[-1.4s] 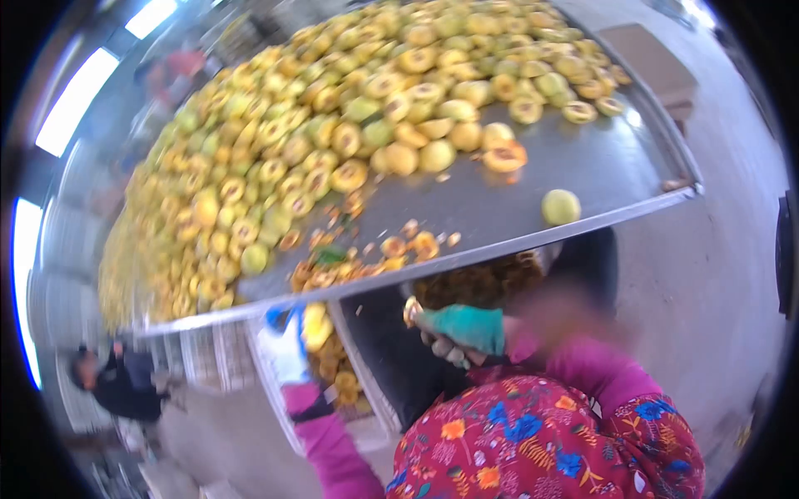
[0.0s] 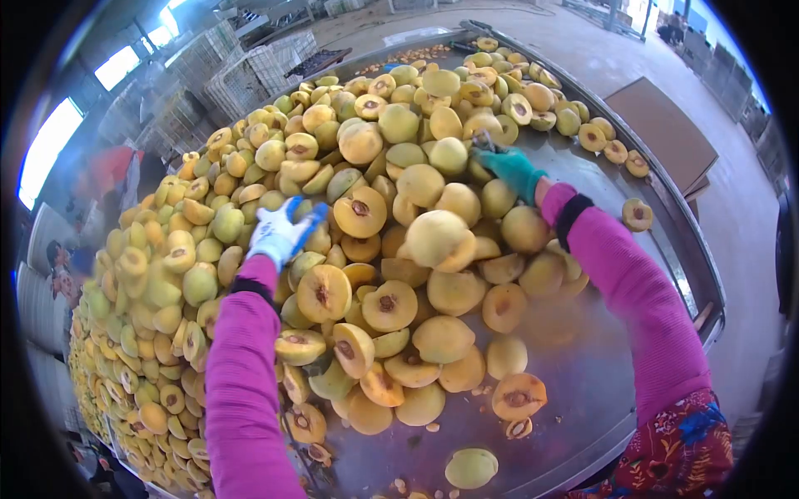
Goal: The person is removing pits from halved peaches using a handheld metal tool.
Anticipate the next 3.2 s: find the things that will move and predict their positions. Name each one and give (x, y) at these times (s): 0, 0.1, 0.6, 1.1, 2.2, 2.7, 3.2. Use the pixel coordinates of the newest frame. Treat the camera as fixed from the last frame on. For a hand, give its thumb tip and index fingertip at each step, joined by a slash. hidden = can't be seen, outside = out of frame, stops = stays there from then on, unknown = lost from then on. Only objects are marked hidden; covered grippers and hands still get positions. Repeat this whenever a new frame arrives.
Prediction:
metal pitting tool: (482, 143) (467, 160) (371, 304) outside outside outside outside
yellow peach half: hidden hidden hidden (318, 480) (236, 402) outside outside
bunch of peach halves: (424, 243) (408, 261) (390, 429) outside (393, 438) stops
left hand: (311, 203)/(283, 194) (325, 222)/(304, 205) (320, 370)/(309, 335) (287, 478)/(262, 458) (198, 403)/(232, 359) outside outside
right hand: (477, 145)/(473, 146) (455, 161)/(453, 160) (371, 327)/(367, 302) outside/(400, 486) outside outside outside

